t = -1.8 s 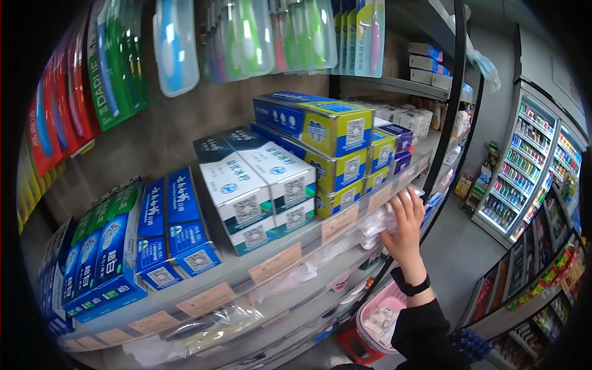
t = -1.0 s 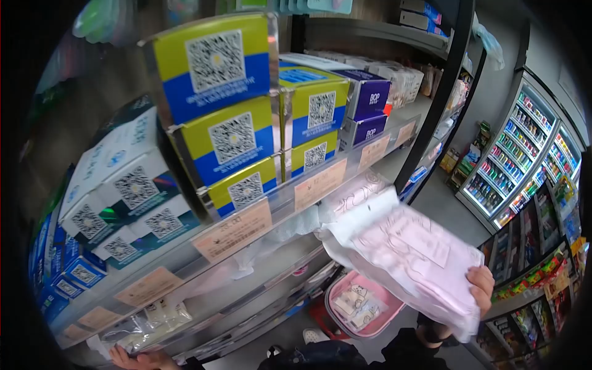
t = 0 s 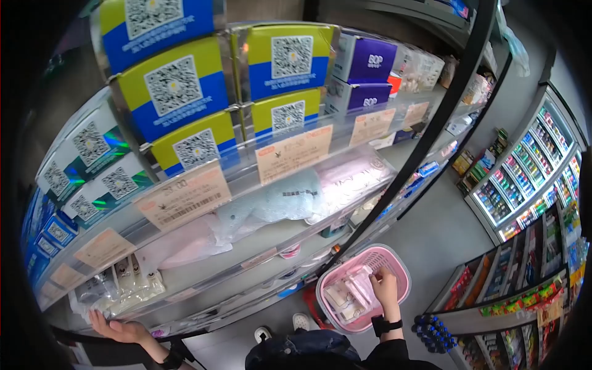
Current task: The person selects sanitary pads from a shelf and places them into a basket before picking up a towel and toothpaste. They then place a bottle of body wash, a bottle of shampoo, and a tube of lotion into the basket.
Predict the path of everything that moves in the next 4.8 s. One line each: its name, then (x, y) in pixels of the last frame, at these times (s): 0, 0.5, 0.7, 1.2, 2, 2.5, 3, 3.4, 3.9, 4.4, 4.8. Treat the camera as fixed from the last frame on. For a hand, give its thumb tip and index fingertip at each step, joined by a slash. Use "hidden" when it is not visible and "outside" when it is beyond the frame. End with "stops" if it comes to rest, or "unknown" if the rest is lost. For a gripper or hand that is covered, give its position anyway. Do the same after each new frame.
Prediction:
pink towel in floral wrapper: (363, 286) (346, 308) (346, 308) (346, 308) hidden hidden hidden hidden hidden hidden hidden
packaged light blue towel: (270, 203) (270, 203) (253, 211) (348, 238) (349, 291) (341, 291) (327, 292) (310, 292) stops
packaged pink striped towel: (183, 244) (183, 244) (183, 244) (183, 244) (183, 244) (178, 250) (311, 296) (381, 284) (349, 302) hidden hidden
right hand: (371, 277)/(376, 274) (319, 242)/(330, 226) (273, 229)/(274, 195) (412, 267)/(425, 251) (369, 276)/(371, 269) (206, 243)/(193, 225) (394, 274)/(402, 262) (427, 278)/(427, 272) (365, 291)/(367, 286) (199, 296)/(176, 282) (143, 282)/(119, 282)

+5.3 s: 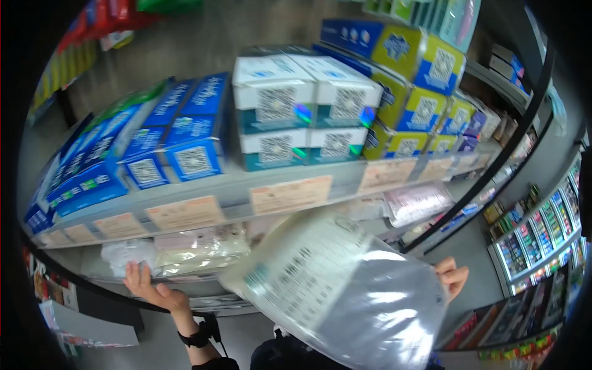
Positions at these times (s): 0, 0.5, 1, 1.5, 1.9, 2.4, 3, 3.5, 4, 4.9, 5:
gray towel in clear bag: (342, 291) (426, 303) (395, 297) stops
large white body wash bottle: hidden hidden hidden hidden hidden (366, 282) (377, 322) (363, 316) hidden hidden hidden
right hand: (431, 284)/(443, 277) (453, 306)/(454, 303) (394, 307)/(397, 304) (362, 258)/(370, 260) (363, 257)/(364, 261) (372, 292)/(370, 288) (384, 334)/(385, 329) (365, 329)/(378, 326) (347, 291)/(358, 277) (340, 250)/(365, 237) (342, 252)/(365, 239)

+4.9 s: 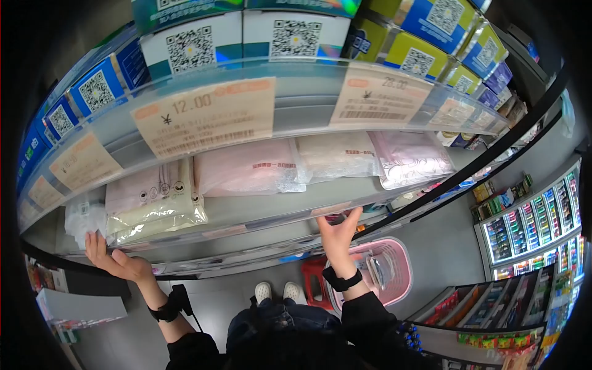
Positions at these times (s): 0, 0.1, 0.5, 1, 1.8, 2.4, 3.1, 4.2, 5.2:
white shampoo bottle with blue cap: (336, 219) (338, 218) (380, 240) (359, 279) (367, 283) (372, 286) stops
white shampoo bottle with blue cap: hidden hidden hidden hidden hidden (375, 228) (367, 267) stops
right hand: (320, 211)/(349, 198) (323, 214)/(349, 201) (351, 234)/(380, 226) (353, 290)/(365, 282) (341, 206)/(357, 190) (371, 236)/(406, 228) (369, 282)/(372, 267) (343, 291)/(341, 287) (336, 274)/(334, 268)

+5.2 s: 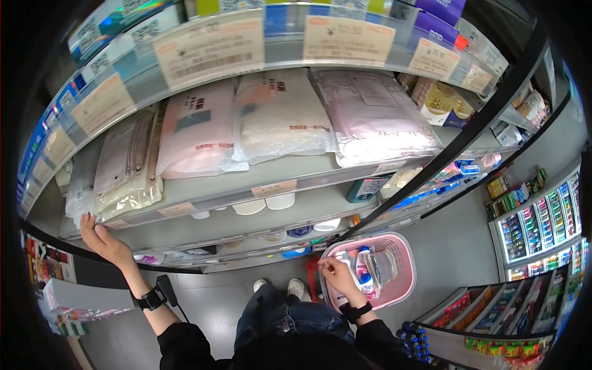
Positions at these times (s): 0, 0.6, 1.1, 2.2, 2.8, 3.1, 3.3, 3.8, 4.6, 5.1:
white pump bottle with pink label: (280, 200) (280, 202) (304, 209) (375, 250) (381, 247) stops
white bottle with cream cap: (249, 206) (249, 206) (249, 206) (249, 206) (249, 206) (249, 209) (257, 206) (357, 240) (389, 287) (388, 292)
right hand: (323, 268)/(321, 262) (265, 197)/(290, 170) (297, 224)/(318, 205) (362, 254)/(363, 251) (242, 205)/(255, 182) (236, 204)/(248, 184) (243, 212)/(252, 192) (345, 249)/(360, 236) (389, 277)/(393, 279) (300, 230)/(305, 224)

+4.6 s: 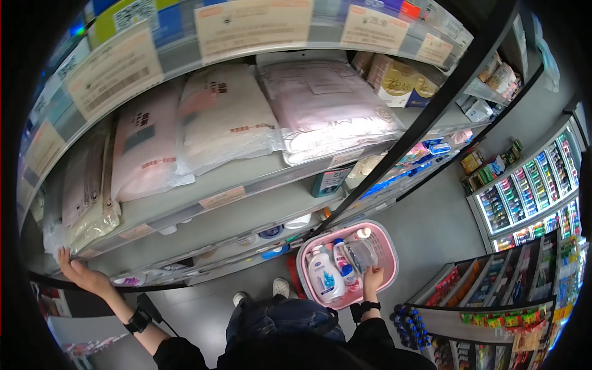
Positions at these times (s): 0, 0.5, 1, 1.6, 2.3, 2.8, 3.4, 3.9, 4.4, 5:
slim white lotion bottle: hidden (180, 222) (183, 223) (186, 225) (364, 247) (368, 272) stops
white bottle with yellow cap: (167, 229) (167, 229) (167, 229) (167, 229) hidden hidden hidden hidden (203, 247) (358, 268)
right hand: (369, 266)/(374, 267) (265, 234)/(269, 227) (171, 229)/(178, 215) (179, 229)/(184, 217) (354, 257)/(357, 252) (358, 271)/(357, 270) (209, 251)/(208, 240) (144, 233)/(148, 220) (179, 252)/(188, 233) (356, 260)/(353, 258)

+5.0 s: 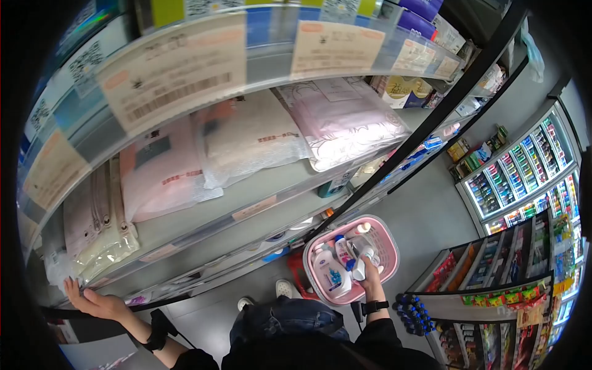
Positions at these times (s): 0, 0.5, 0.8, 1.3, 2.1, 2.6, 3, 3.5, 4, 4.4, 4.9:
white bottle with yellow cap: (364, 262) (366, 247) stops
white bottle with yellow cap: hidden hidden hidden hidden (169, 272) (298, 291) (338, 258) (333, 254) (333, 264) (329, 269) (329, 269)
left hand: (84, 289)/(73, 277) (82, 289)/(72, 278) (116, 301)/(96, 300) (172, 233)/(160, 225) (178, 266)/(152, 269) (304, 306)/(286, 283) (240, 296)/(232, 284) (206, 311)/(198, 304) (182, 335)/(175, 327) outside/(152, 368) outside
right hand: (362, 254)/(358, 253) (346, 260)/(343, 261) (335, 257)/(332, 254) (334, 253)/(332, 250) (319, 255)/(315, 246) (303, 297)/(292, 271) (339, 275)/(348, 263) (330, 269)/(337, 254) (324, 286)/(330, 275) (274, 321)/(276, 312) (250, 351)/(252, 348)

